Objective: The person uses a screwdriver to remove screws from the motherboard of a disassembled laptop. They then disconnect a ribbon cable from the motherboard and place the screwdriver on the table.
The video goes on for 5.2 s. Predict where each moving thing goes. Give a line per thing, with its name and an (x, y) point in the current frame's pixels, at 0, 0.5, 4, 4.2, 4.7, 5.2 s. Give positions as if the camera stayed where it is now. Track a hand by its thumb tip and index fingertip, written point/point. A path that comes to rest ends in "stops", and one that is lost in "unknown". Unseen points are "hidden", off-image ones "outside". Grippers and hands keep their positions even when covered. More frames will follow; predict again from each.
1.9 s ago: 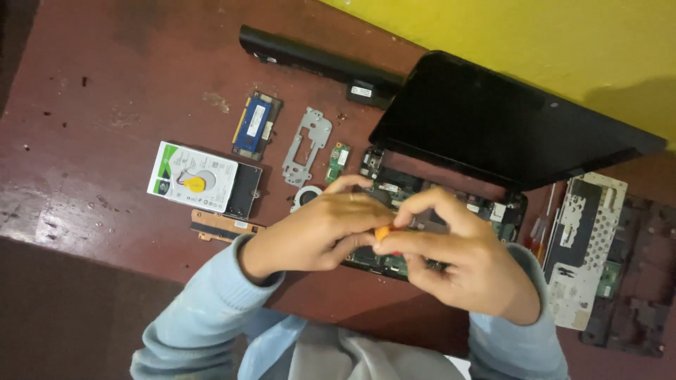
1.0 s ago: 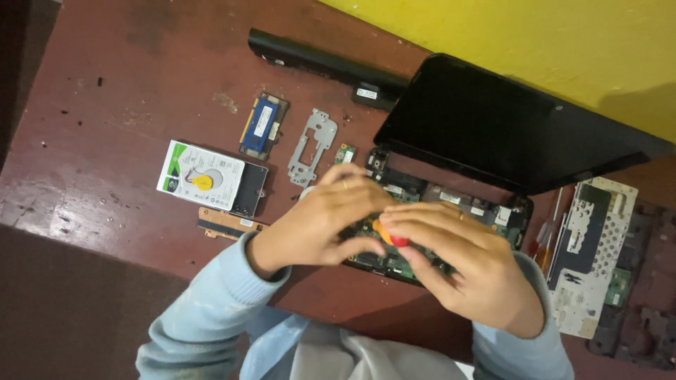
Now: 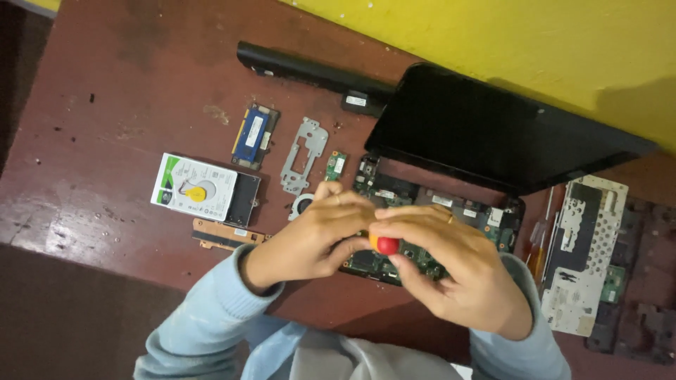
orange screwdriver with red cap: (380, 243) (383, 238) (524, 246) (531, 235) (519, 251) (519, 251)
left hand: (378, 250)/(387, 234) (380, 244)/(383, 220) unknown
right hand: (390, 254)/(376, 229) (381, 265)/(378, 228) (530, 244)/(545, 234) (539, 244)/(545, 240) (532, 247)/(533, 249) (564, 252)/(556, 256)

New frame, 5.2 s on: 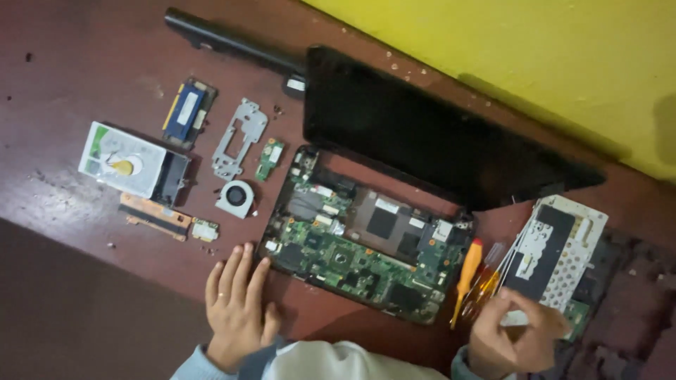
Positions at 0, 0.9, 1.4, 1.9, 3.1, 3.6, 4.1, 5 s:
left hand: (271, 304)/(266, 259) (273, 319)/(289, 289) (278, 318)/(298, 286) (275, 324)/(299, 293) (186, 216)/(207, 201) (268, 174)/(277, 149) (261, 237)/(269, 202) (260, 224)/(269, 214)
right hand: (511, 293)/(506, 295) (434, 354)/(446, 337) outside/(381, 379) outside unknown

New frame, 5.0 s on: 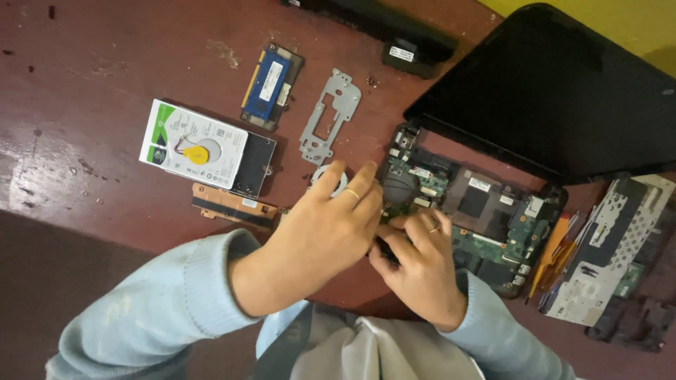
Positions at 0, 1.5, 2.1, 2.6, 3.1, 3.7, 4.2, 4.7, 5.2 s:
left hand: (371, 209)/(373, 197) (379, 205)/(379, 198) (376, 212)/(372, 220) (376, 210)/(370, 226) (369, 212)/(382, 205) (390, 216)/(401, 202) (385, 212)/(402, 195) (387, 214)/(406, 191) (384, 213)/(402, 189)
right hand: (375, 237)/(380, 235) (379, 236)/(385, 238) (381, 236)/(386, 237) (377, 237)/(392, 244) (378, 235)/(383, 234) (378, 238)/(388, 240) (377, 237)/(389, 230) (376, 236)/(383, 239) (374, 240)/(380, 236)

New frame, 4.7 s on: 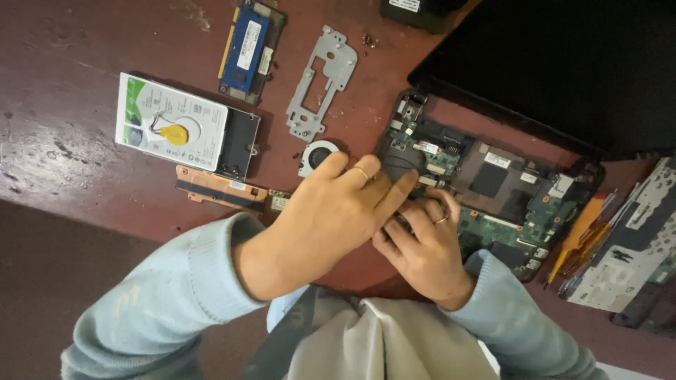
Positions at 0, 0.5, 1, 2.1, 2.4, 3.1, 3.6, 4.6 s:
left hand: (387, 197)/(409, 172) (384, 197)/(404, 169) (372, 198)/(391, 173) (343, 263)/(351, 243) (349, 262)/(351, 243) (348, 261)/(348, 243) (346, 258)/(352, 241) (349, 257)/(353, 239)
right hand: (377, 220)/(385, 223) (374, 224)/(382, 219) (378, 222)/(386, 229) (355, 219)/(374, 196) (353, 219)/(370, 198) (355, 218)/(372, 206) (356, 221)/(373, 201) (354, 219)/(379, 181)

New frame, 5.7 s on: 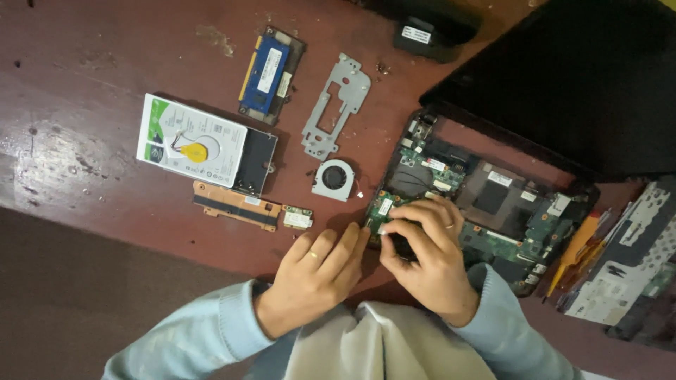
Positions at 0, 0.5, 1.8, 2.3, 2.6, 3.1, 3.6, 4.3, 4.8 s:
left hand: (360, 253)/(365, 232) (357, 255)/(363, 230) (353, 250)/(364, 229) (356, 246)/(367, 228) (363, 243)/(370, 224) (364, 277)/(373, 249) (364, 279)/(373, 251) stops
right hand: (383, 232)/(385, 231) (382, 233)/(386, 230) (377, 228)/(379, 226) (378, 228)/(380, 221) (395, 237)/(392, 221) (403, 225)/(404, 213) (384, 224)/(389, 201) (395, 192)/(418, 190) (392, 201)/(401, 196)

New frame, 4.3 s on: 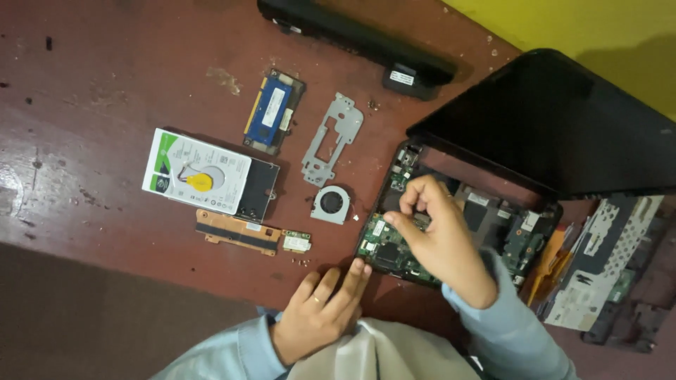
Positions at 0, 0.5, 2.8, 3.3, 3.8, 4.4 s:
orange screwdriver with red cap: (547, 260) (547, 260) hidden hidden (610, 300) (624, 353)
tiny screw: hidden hidden hidden hidden (445, 198) (541, 300)
left hand: (361, 298)/(367, 270) (362, 299)/(368, 272) (335, 102)/(328, 109) (362, 93)/(363, 108) (443, 201)/(438, 199) (533, 293)/(539, 292)
right hand: (387, 213)/(407, 210) (385, 221)/(392, 216) unknown

